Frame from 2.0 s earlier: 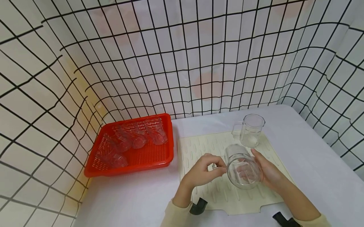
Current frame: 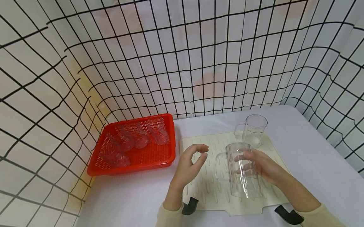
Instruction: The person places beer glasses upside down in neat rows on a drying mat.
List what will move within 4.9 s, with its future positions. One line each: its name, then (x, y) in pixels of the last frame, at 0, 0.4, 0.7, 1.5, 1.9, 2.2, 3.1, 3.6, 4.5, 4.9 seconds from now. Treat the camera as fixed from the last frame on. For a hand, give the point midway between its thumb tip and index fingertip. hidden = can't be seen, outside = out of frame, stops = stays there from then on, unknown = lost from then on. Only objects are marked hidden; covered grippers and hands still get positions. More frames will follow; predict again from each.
clear beer mug with handle: (243, 171) (241, 168) (241, 169) (237, 168) (236, 168) (235, 165) (231, 153) (228, 145) (225, 138) (225, 136)
left hand: (210, 151) (208, 150) (209, 151) (216, 160) (217, 160) (217, 159) (217, 147) (214, 139) (213, 133) (213, 131)
right hand: (242, 152) (245, 148) (245, 149) (241, 155) (240, 159) (239, 157) (235, 145) (232, 137) (229, 131) (229, 130)

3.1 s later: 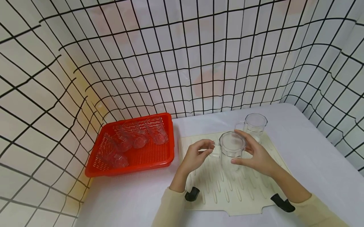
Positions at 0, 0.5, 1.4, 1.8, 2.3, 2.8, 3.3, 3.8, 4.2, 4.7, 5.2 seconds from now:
clear beer mug with handle: (231, 153) (227, 145) (224, 138) (224, 136) stops
left hand: (216, 147) (214, 139) (212, 133) (212, 131) (212, 130) (210, 127) (202, 128) (198, 140) (193, 148) (163, 151) (116, 156)
right hand: (235, 145) (231, 136) (228, 131) (229, 130) (228, 128) (231, 129) (240, 137) (249, 148) (256, 151) (265, 162) (274, 172)

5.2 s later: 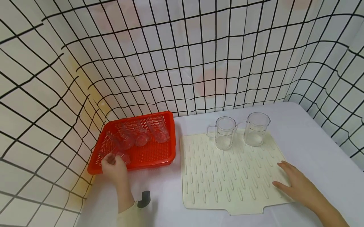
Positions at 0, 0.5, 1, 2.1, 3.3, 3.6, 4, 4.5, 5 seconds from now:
clear beer mug with handle: (115, 156) (115, 156) (115, 156) (115, 154) (115, 148) (118, 147) (123, 144) (129, 144) (141, 145)
left hand: (118, 154) (122, 155) (123, 154) (117, 154) (109, 149) (113, 148) (116, 148) (121, 149) (131, 151)
right hand: (276, 173) (278, 178) (278, 179) (278, 183) stops

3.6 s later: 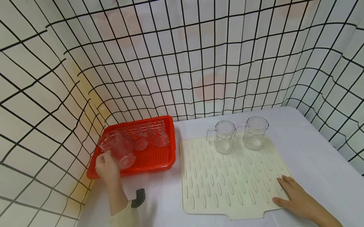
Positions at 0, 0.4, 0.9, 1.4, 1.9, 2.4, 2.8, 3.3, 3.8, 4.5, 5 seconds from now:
clear beer mug with handle: (118, 150) (123, 148) (129, 147) (142, 148) (155, 150) (166, 151) (178, 148) (191, 145) (204, 145) (223, 152) (229, 154)
left hand: (112, 152) (116, 152) (121, 152) (131, 154) (143, 156) (152, 156) (164, 151) (176, 147) (189, 144) (208, 149) (214, 151)

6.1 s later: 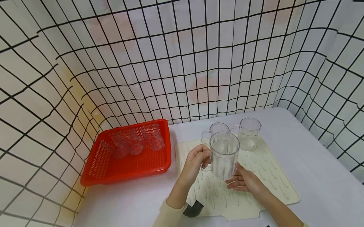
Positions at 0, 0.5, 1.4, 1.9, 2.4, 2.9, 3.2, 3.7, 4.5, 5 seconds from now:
clear beer mug with handle: (225, 156) (224, 156) (224, 154) (232, 164) (233, 167) (234, 171) (234, 172) (233, 173) (231, 172) (229, 173)
left hand: (211, 154) (211, 155) (211, 159) (219, 171) (221, 178) (222, 180) (220, 179) (209, 163) stops
right hand: (234, 169) (234, 167) (235, 154) (242, 147) (239, 145) (235, 151) (235, 152) (235, 153) (235, 156) (234, 161)

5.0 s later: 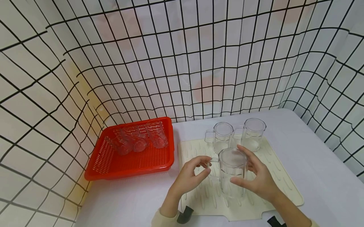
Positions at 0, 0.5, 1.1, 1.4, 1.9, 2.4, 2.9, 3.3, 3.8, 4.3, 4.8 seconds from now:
clear beer mug with handle: (233, 173) (230, 173) (224, 169) (220, 166) (215, 161) (207, 154) (203, 149) (200, 146) (198, 146) stops
left hand: (213, 164) (213, 163) (208, 159) (206, 156) (201, 150) (195, 144) (191, 140) (189, 137) stops
right hand: (238, 161) (235, 165) (229, 162) (226, 159) (220, 153) (211, 148) (206, 143) (203, 140) stops

